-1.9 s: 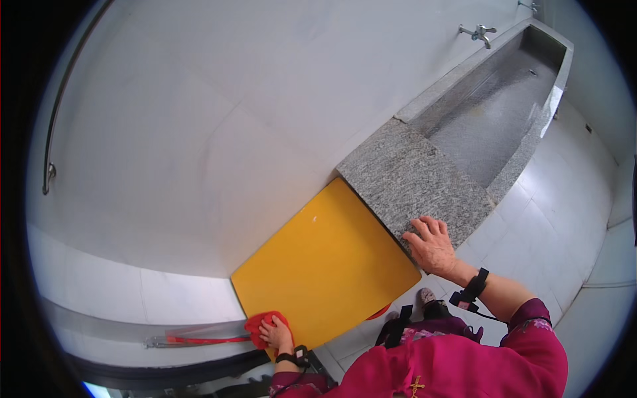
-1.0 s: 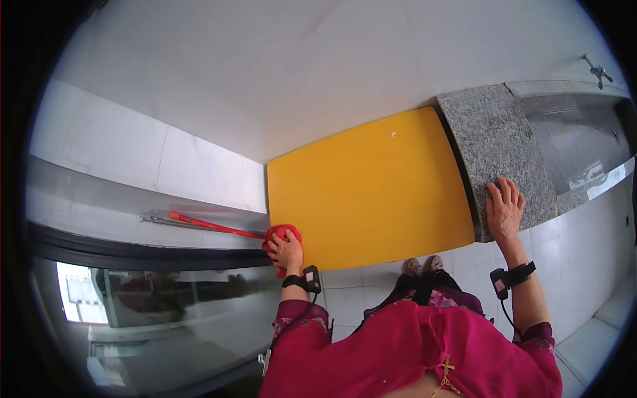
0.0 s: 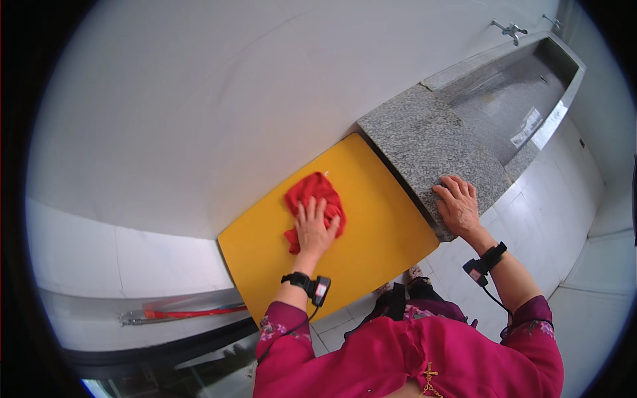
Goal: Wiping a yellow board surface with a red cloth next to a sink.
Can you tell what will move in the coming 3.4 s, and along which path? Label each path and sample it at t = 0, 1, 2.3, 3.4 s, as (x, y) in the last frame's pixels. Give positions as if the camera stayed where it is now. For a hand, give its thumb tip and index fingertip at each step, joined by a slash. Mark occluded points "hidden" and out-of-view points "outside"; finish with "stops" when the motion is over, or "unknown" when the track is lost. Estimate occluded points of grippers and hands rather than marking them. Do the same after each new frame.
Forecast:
red cloth: (315, 205) (351, 142) (376, 139) (361, 214)
left hand: (337, 219)/(322, 200) (344, 132)/(342, 131) (385, 153)/(378, 136) (330, 205)/(347, 193)
right hand: (441, 203)/(437, 189) (448, 212)/(445, 199) (478, 203)/(475, 195) (461, 192)/(456, 187)

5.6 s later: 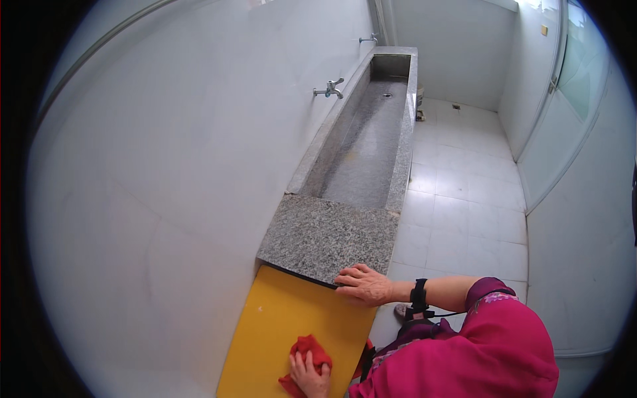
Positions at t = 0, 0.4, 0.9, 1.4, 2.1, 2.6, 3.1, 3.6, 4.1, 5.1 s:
red cloth: (308, 359) (249, 367) outside (313, 361) (319, 327) (245, 368) (273, 386) (318, 333) (239, 381) (298, 333)
left hand: (321, 363)/(304, 353) (255, 364)/(243, 366) outside/(256, 396) (327, 366)/(309, 354) (335, 332)/(321, 319) (256, 358)/(244, 361) (288, 379)/(270, 374) (338, 336)/(321, 323) (243, 372)/(234, 378) (314, 331)/(297, 321)
right hand: (351, 297)/(342, 288) (349, 293)/(340, 287) (349, 289)/(342, 287) (350, 289)/(343, 286) (350, 290)/(341, 287) (350, 293)/(342, 289) (354, 285)/(347, 283) (359, 281)/(350, 280) stops

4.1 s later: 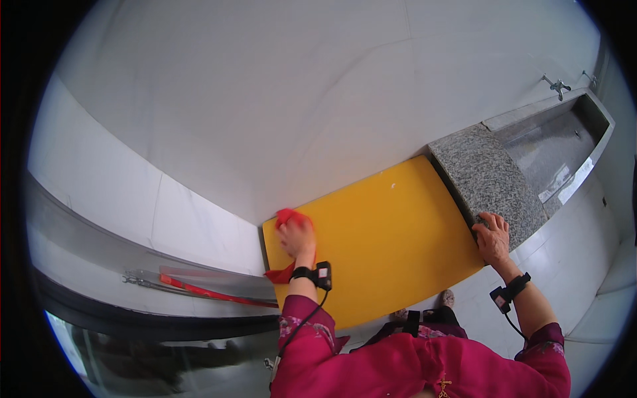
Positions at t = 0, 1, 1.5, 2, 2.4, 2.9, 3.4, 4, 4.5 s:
red cloth: (292, 229) (393, 233) (400, 189) (373, 233) (430, 252) (406, 214) (347, 252) (367, 269) (417, 220)
left hand: (305, 224)/(289, 223) (408, 243)/(402, 223) (414, 195)/(401, 182) (384, 243)/(379, 223) (431, 269)/(435, 247) (412, 225)/(406, 207) (348, 268)/(341, 247) (368, 286)/(369, 263) (417, 234)/(414, 214)
right hand: (479, 236)/(475, 229) (482, 235)/(478, 229) (465, 241)/(461, 233) stops

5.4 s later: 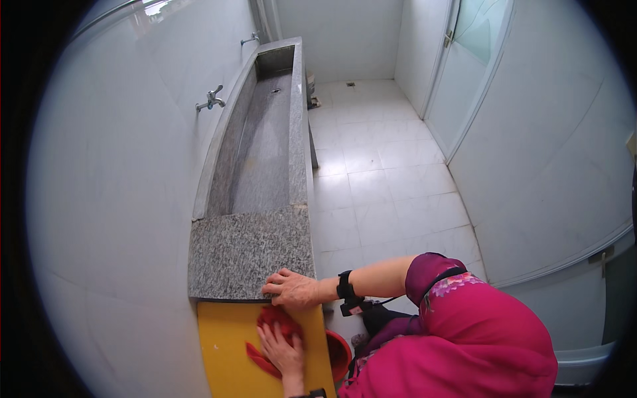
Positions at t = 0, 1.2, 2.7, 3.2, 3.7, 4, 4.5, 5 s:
red cloth: (278, 333) hidden (212, 321) (251, 375) (259, 337) outside (238, 381) outside
left hand: (296, 334)/(275, 325) outside (221, 309)/(206, 311) (268, 370)/(247, 366) (274, 325)/(254, 324) outside (242, 367)/(227, 370) outside
right hand: (286, 308)/(281, 305) (285, 308)/(279, 303) (292, 300)/(286, 298) (296, 291)/(288, 293) (286, 282)/(280, 285) (290, 277)/(284, 280) stops

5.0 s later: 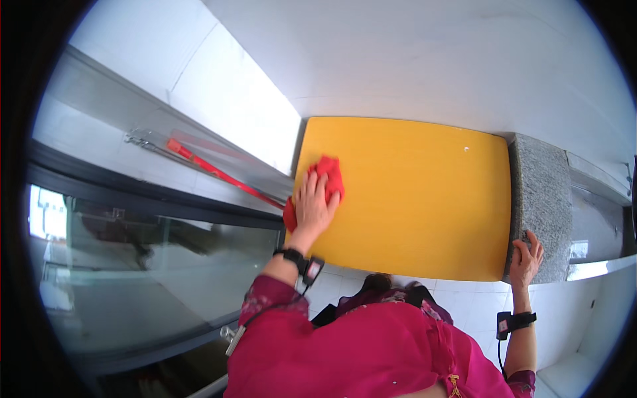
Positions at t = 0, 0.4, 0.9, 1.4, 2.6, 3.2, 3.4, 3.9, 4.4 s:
red cloth: (320, 188) (298, 183) (419, 246) (413, 161) (403, 200) (454, 239) (426, 169) (457, 224) (448, 227)
left hand: (336, 196)/(323, 176) (309, 180)/(289, 175) (428, 266)/(433, 240) (430, 171)/(418, 152) (413, 221)/(417, 194) (456, 267)/(472, 246) (438, 187)/(437, 163) (466, 234)/(470, 221) (448, 221)/(446, 211)
right hand: (519, 250)/(518, 245) (515, 249)/(515, 242) (515, 249)/(514, 241) (511, 247)/(511, 240) (510, 251)/(511, 243) (510, 250)/(511, 242) (509, 251)/(510, 244) (512, 249)/(513, 241) (455, 236)/(455, 226)

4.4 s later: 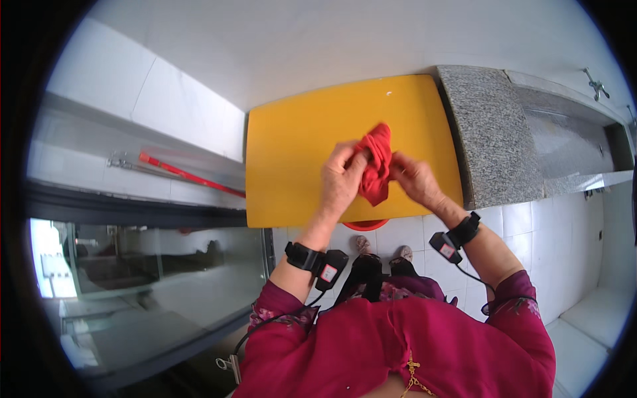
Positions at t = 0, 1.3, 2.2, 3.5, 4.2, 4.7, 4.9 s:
red cloth: (375, 163) (436, 161) (385, 98) (349, 150) (330, 158) (319, 116) (280, 170)
left hand: (366, 154)/(364, 147) (249, 191)/(256, 198) (250, 197)/(255, 205) (248, 197)/(254, 206) stops
right hand: (390, 172)/(388, 163) (436, 165)/(428, 143) (380, 103)/(380, 89) (351, 153)/(340, 136) (333, 164)/(320, 150) (317, 123)/(312, 106) (288, 176)/(272, 165)

